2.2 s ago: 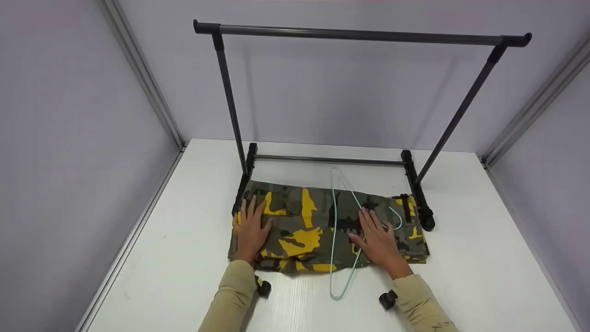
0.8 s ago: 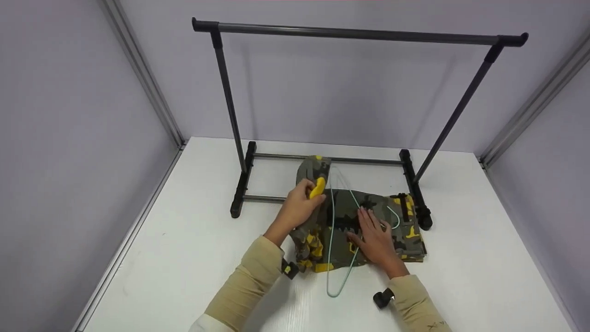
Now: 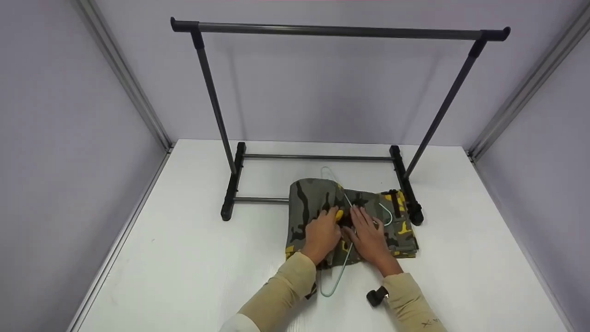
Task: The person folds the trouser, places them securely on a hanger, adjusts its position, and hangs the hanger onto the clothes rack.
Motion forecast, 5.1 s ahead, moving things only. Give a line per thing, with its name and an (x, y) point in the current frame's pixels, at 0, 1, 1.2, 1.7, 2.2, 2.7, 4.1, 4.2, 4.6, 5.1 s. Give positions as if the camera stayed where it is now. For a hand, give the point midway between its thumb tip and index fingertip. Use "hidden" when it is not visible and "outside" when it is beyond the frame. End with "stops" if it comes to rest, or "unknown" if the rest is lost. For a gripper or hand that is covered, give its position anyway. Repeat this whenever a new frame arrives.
mint green wire hanger: (345, 224) (345, 224) (345, 224) (347, 225) (347, 225) (348, 223) (323, 226) (324, 226) (322, 225) (314, 222)
right hand: (348, 220) (351, 218) (351, 219) (358, 224) (354, 232) (355, 227) (342, 224) (339, 224) (337, 216) (329, 198)

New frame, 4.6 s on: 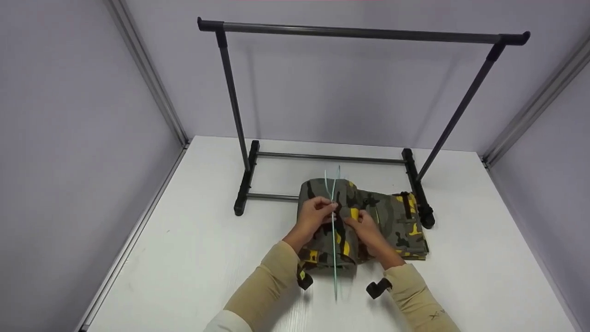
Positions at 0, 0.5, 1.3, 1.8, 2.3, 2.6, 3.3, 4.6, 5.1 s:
camouflage trousers: (358, 224) (354, 219) (368, 204) (381, 209) (381, 218) (381, 218) hidden (381, 221) (381, 221)
left hand: (334, 205) (327, 197) (325, 196) (329, 198) (330, 200) (329, 202) (332, 203) (331, 207) (335, 202)
right hand: (348, 215) (341, 197) (376, 171) (411, 185) (418, 211) (419, 209) unknown

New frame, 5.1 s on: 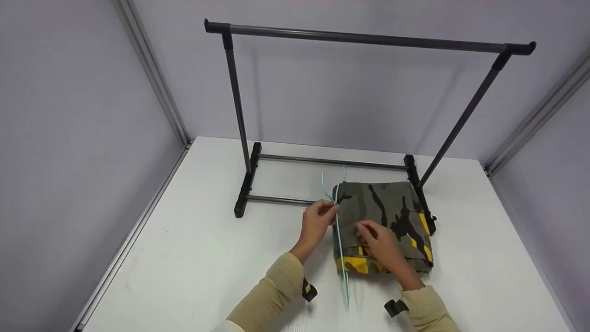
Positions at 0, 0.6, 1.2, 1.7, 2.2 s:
camouflage trousers: (383, 227) (385, 224) (376, 213) (357, 211) (336, 204)
mint green wire hanger: (338, 226) (344, 217) (354, 206) (358, 186) (354, 162)
left hand: (336, 207) (343, 199) (351, 179) (353, 156) (350, 132)
right hand: (357, 227) (344, 238) (349, 233) (354, 215) (352, 192)

